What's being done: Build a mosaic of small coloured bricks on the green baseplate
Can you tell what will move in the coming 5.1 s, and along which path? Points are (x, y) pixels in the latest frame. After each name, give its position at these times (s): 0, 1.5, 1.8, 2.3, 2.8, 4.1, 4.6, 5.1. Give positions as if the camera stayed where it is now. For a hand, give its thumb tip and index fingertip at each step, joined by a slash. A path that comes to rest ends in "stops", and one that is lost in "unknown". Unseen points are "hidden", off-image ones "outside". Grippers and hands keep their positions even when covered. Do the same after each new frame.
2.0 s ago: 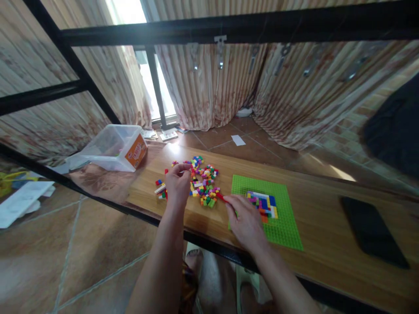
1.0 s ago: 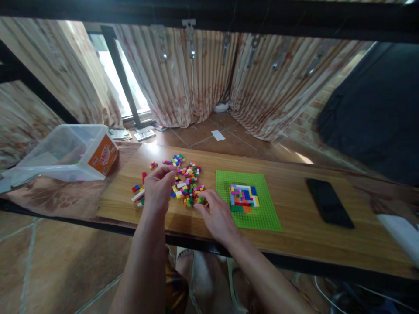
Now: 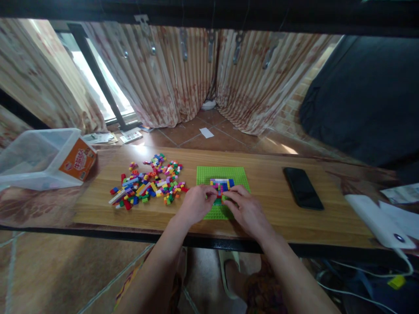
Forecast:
left hand: (215, 196)/(220, 199) (220, 199)/(224, 201) (222, 201)/(222, 204) (214, 197)/(219, 194) (226, 195)/(225, 180) (234, 205)/(229, 182) stops
right hand: (226, 200)/(221, 196) (226, 192)/(231, 189) (225, 192)/(231, 189) (242, 183)/(237, 188) (245, 184)/(241, 182) (283, 189)/(307, 190) (284, 189)/(307, 190) unknown

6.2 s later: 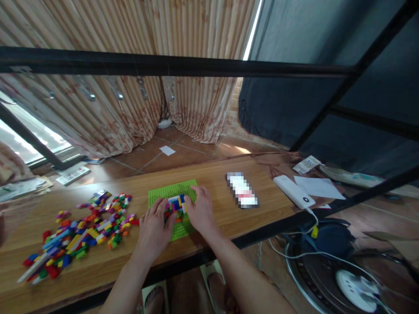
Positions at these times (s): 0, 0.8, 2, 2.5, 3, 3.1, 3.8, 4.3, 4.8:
right hand: (189, 196)/(190, 187) (181, 204)/(180, 195) (188, 196)/(190, 190) (182, 204)/(190, 191) (179, 207)/(190, 192) (180, 206)/(190, 192) (185, 199)/(182, 197) (170, 227)/(165, 229) (192, 212)/(189, 213)

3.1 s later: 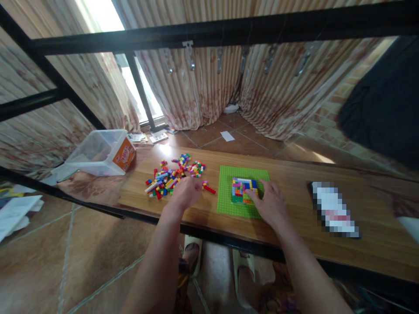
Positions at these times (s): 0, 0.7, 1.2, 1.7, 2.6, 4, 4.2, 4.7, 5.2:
long red brick: (209, 189) (209, 189) (209, 189) (209, 189) (209, 189) (209, 189) (210, 190) (212, 190) (232, 193)
left hand: (198, 191)/(202, 191) (220, 191)/(218, 197) (245, 202)/(245, 198) (238, 199)/(241, 200) (241, 203)/(245, 202) (240, 203)/(244, 200) (221, 193)/(227, 189) (206, 192)/(209, 192) (226, 195)/(229, 194)
right hand: (247, 189)/(258, 181) (264, 184)/(258, 181) (242, 203)/(236, 202) (262, 200)/(258, 199) (253, 200)/(251, 193) (253, 197)/(252, 191) (257, 194)/(256, 190) (264, 188)/(262, 187) (263, 188)/(260, 187)

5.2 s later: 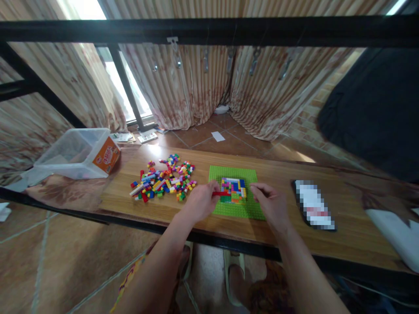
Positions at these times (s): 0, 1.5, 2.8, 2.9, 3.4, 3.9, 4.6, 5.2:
long red brick: (221, 194) (189, 198) stops
left hand: (216, 196)/(218, 194) (178, 181)/(182, 180) (210, 184)/(205, 196) (214, 185)/(207, 196) (223, 190)/(221, 196) (221, 195)/(224, 199) stops
right hand: (251, 187)/(249, 187) (198, 188)/(190, 181) (209, 189)/(204, 187) (211, 189)/(206, 191) (255, 186)/(254, 186) (249, 197)/(248, 198) (243, 199)/(242, 197) (242, 197)/(243, 198)

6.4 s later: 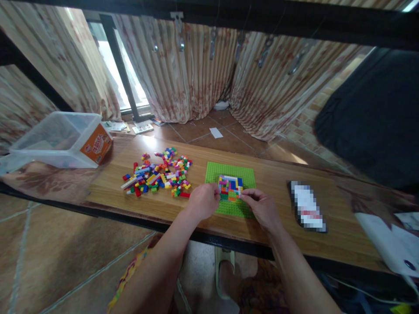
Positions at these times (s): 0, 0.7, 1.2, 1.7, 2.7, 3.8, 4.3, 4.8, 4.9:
long red brick: (185, 194) (185, 194) (185, 194) (185, 194) (185, 194) hidden (190, 196) (217, 196) (221, 194)
left hand: (216, 196)/(218, 197) (225, 194)/(229, 196) (230, 195)/(233, 192) (214, 190)/(217, 186) (217, 195)/(219, 193) (193, 195)/(197, 198) (183, 198)/(191, 198) (221, 195)/(224, 193) (224, 195)/(225, 193)
right hand: (239, 195)/(241, 195) (244, 191)/(242, 190) (234, 197)/(229, 193) (247, 197)/(244, 197) (241, 196)/(242, 199) (248, 192)/(247, 194) (248, 191)/(246, 193) (246, 189)/(244, 192) (246, 189)/(243, 192)

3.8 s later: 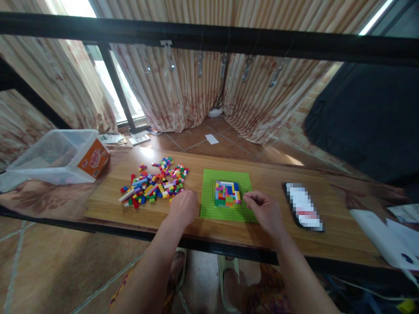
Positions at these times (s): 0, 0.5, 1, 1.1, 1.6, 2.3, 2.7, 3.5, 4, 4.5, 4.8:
long red brick: hidden (188, 204) (215, 202) (218, 201) (227, 197) (223, 197) (223, 194) (224, 196) (225, 197) (233, 201) (234, 200)
left hand: (191, 203)/(196, 206) (182, 206)/(189, 206) (218, 201)/(221, 200) (221, 201)/(222, 199) (230, 202)/(228, 196) (215, 197)/(221, 195) (216, 201)/(224, 197) (215, 202)/(224, 196) (214, 202)/(221, 196) (222, 203)/(225, 198) (227, 200)/(226, 201)
right hand: (245, 197)/(244, 199) (245, 196)/(243, 198) (243, 194)/(240, 196) (242, 194)/(240, 197) (233, 201)/(228, 201) (227, 205)/(225, 209) (225, 204)/(221, 207) (221, 204)/(227, 205) (229, 204)/(230, 210) (241, 203)/(239, 206) (239, 202)/(238, 204)

